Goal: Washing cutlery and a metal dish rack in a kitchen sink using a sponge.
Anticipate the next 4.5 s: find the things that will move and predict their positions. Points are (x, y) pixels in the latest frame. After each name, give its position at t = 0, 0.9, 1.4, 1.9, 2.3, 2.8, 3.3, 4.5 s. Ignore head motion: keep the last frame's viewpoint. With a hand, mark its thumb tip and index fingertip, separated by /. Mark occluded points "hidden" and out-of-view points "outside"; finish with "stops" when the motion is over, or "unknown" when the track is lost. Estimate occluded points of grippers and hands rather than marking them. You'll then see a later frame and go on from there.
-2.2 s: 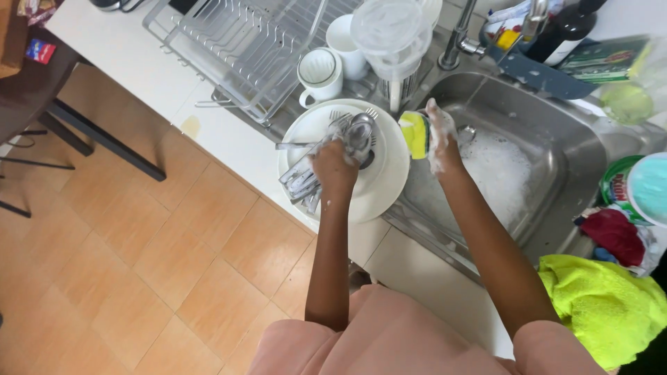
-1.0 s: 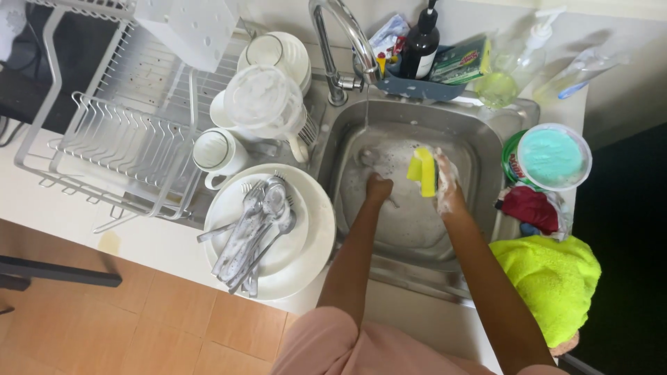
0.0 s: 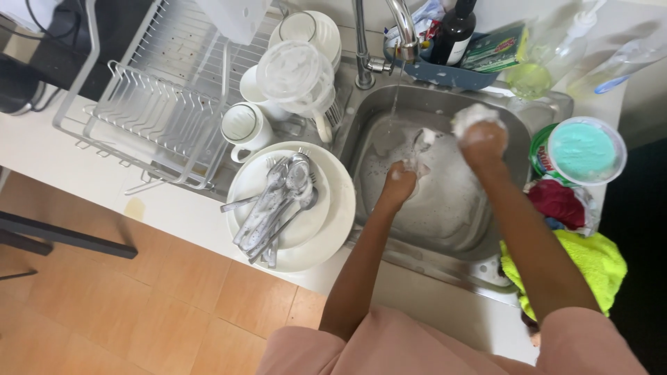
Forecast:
yellow and green sponge: (474, 121) (462, 119) (452, 127) (430, 142) (416, 134) (419, 109) (421, 106) (353, 174)
metal spoon: (418, 152) (419, 155) (408, 149) (411, 162) (390, 124) (398, 118) (387, 143) (285, 188)
left hand: (411, 174)/(419, 168) (415, 175)/(427, 170) (399, 161)/(400, 170) (408, 171)/(411, 168) (387, 143)/(388, 130) (394, 135)/(398, 135) (380, 164)/(378, 171) (299, 217)/(288, 205)
right hand: (460, 135)/(477, 120) (453, 122)/(463, 104) (445, 120)/(444, 115) (416, 131)/(414, 131) (428, 109)/(418, 118) (403, 105)/(408, 98) (408, 94)/(406, 100) (358, 166)/(342, 152)

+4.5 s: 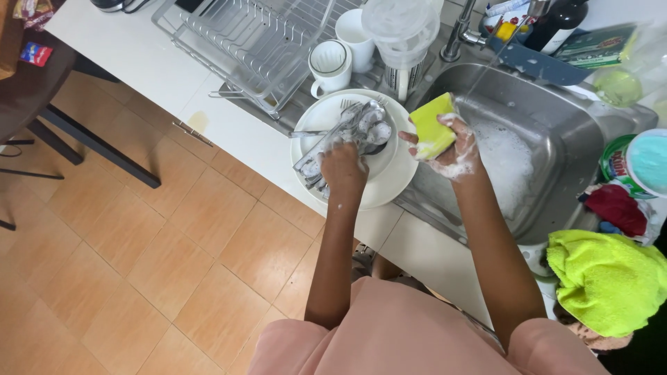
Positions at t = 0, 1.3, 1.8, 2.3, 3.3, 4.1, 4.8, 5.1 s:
yellow and green sponge: (432, 126) (544, 172) (544, 175) (606, 157) (666, 170) stops
stack of white plates with cutlery: (354, 148) (354, 148) (354, 148) (354, 148) (354, 148) (354, 148) (349, 161) (346, 163)
chrome faucet handle: (475, 39) (485, 39) (490, 36) (468, 49) stops
left hand: (362, 159)/(355, 145) (500, 46)/(493, 13) (508, 49)/(509, 19) (556, 112)/(544, 108) (620, 148)/(613, 148) (430, 152)/(427, 151) (311, 139)/(296, 145) (308, 136)/(293, 146)
right hand: (443, 116)/(426, 104) (600, 148)/(590, 143) (582, 147)/(565, 150) (623, 153)/(652, 142) (626, 160)/(620, 160) (439, 165)/(430, 159) (400, 157)/(405, 148) (401, 160)/(405, 148)

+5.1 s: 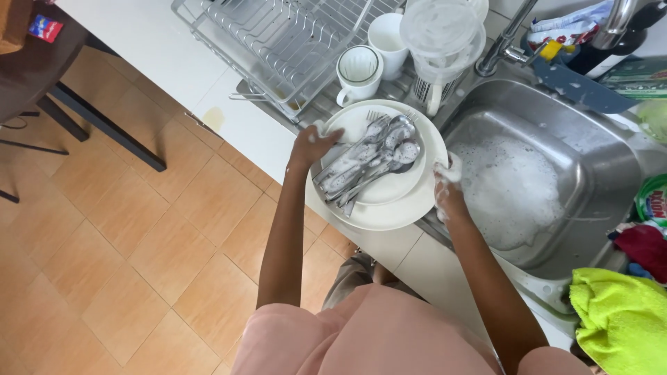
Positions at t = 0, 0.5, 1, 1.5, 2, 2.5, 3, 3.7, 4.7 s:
stack of white plates with cutlery: (378, 164) (387, 167) (431, 175) (484, 188) (529, 189) (524, 185) (503, 187) (509, 185) (521, 175)
left hand: (342, 132)/(324, 140) (348, 130)/(320, 134) (395, 132)/(370, 145) (450, 139)/(422, 149) (498, 140)/(474, 143) (497, 143)/(472, 148) (488, 143)/(462, 146) (492, 143)/(471, 147) (388, 102)/(382, 96)
right hand: (436, 165)/(441, 153) (443, 167)/(450, 155) (493, 183)/(500, 171) (556, 206)/(554, 186) (596, 201)/(589, 191) (610, 202)/(600, 200) (554, 208)/(547, 206) (560, 213)/(559, 210) (421, 121)/(426, 108)

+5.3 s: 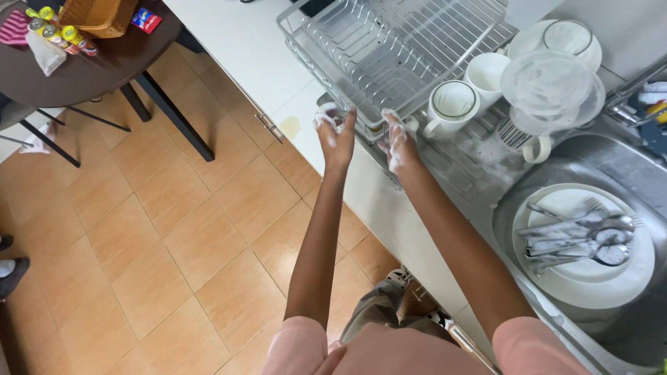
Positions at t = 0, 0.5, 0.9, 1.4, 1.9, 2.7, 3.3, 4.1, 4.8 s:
two-tier metal dish rack: (394, 52) (393, 40) (385, 38) (373, 62) (365, 72) (356, 77) (349, 83) (338, 142) (330, 164)
white mug with dark rings: (451, 106) (451, 106) (451, 106) (451, 106) (451, 106) (449, 120) (472, 125) (462, 144) (462, 144)
left hand: (354, 111)/(342, 110) (355, 100)/(349, 92) (352, 101)/(331, 94) (345, 131)/(324, 127) (335, 148)/(317, 144) (326, 148)/(304, 148) (322, 155)/(309, 150) (346, 229)/(317, 221) (214, 255)/(183, 256)
right hand: (391, 116)/(385, 110) (387, 105)/(384, 104) (388, 113)/(382, 110) (375, 137)/(376, 136) (367, 154)/(368, 153) (451, 138)/(453, 141) (472, 153)/(494, 148) (378, 203)/(374, 196) (406, 233)/(408, 202)

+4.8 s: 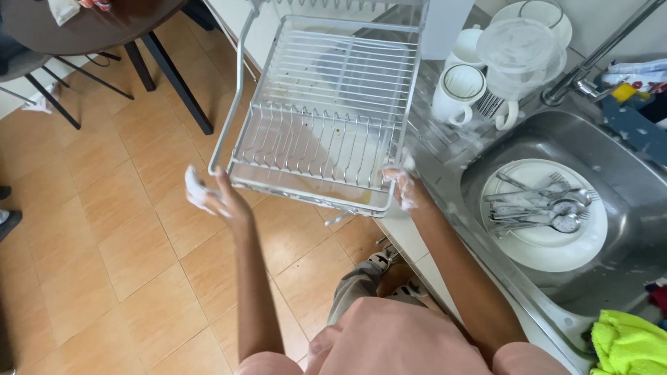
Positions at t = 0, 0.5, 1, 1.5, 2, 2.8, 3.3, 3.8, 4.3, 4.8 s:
two-tier metal dish rack: (328, 109) (338, 145) (354, 178) (352, 190) (366, 199) (384, 209) (396, 224) (401, 235) (412, 220) (410, 239)
left hand: (219, 167)/(189, 170) (232, 151)/(227, 140) (205, 130)/(250, 130) (218, 128)/(243, 145) (257, 147)/(265, 166) (260, 201)/(286, 217) (213, 192)/(273, 169) (234, 212)/(278, 202) (220, 217)/(241, 251) (254, 158)/(293, 148)
right hand: (394, 174)/(398, 148) (460, 195)/(430, 190) (478, 204)/(453, 176) (482, 207)/(463, 181) (542, 267)/(536, 255) (478, 303)/(482, 283) (475, 325)/(500, 303) (535, 360)/(513, 319) (535, 351)/(518, 342) (524, 340)/(527, 306)

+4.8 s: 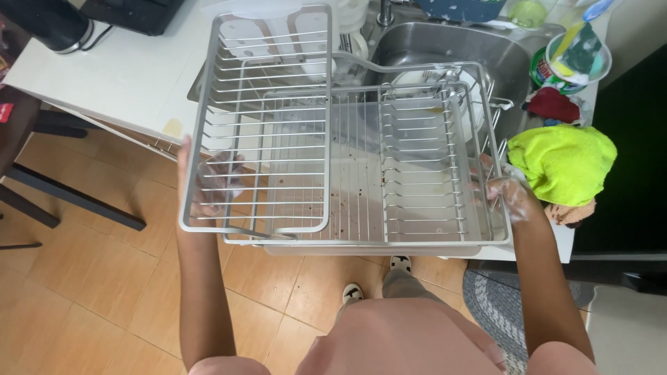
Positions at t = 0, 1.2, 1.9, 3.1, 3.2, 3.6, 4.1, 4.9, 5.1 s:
two-tier metal dish rack: (360, 161) (375, 143) (382, 128) (375, 107) (373, 111) (373, 114) (378, 124) (382, 132) (384, 141)
left hand: (188, 159)/(220, 142) (276, 182)/(280, 196) (287, 174)/(296, 177) (290, 152)/(299, 155) (288, 154)/(298, 156) (289, 157)/(296, 159) (283, 175)/(295, 165) (282, 176)/(292, 175) (278, 185)/(290, 179)
right hand: (490, 187)/(478, 166) (512, 105)/(485, 81) outside outside outside outside outside (425, 66)/(426, 57) (471, 50)/(475, 33)

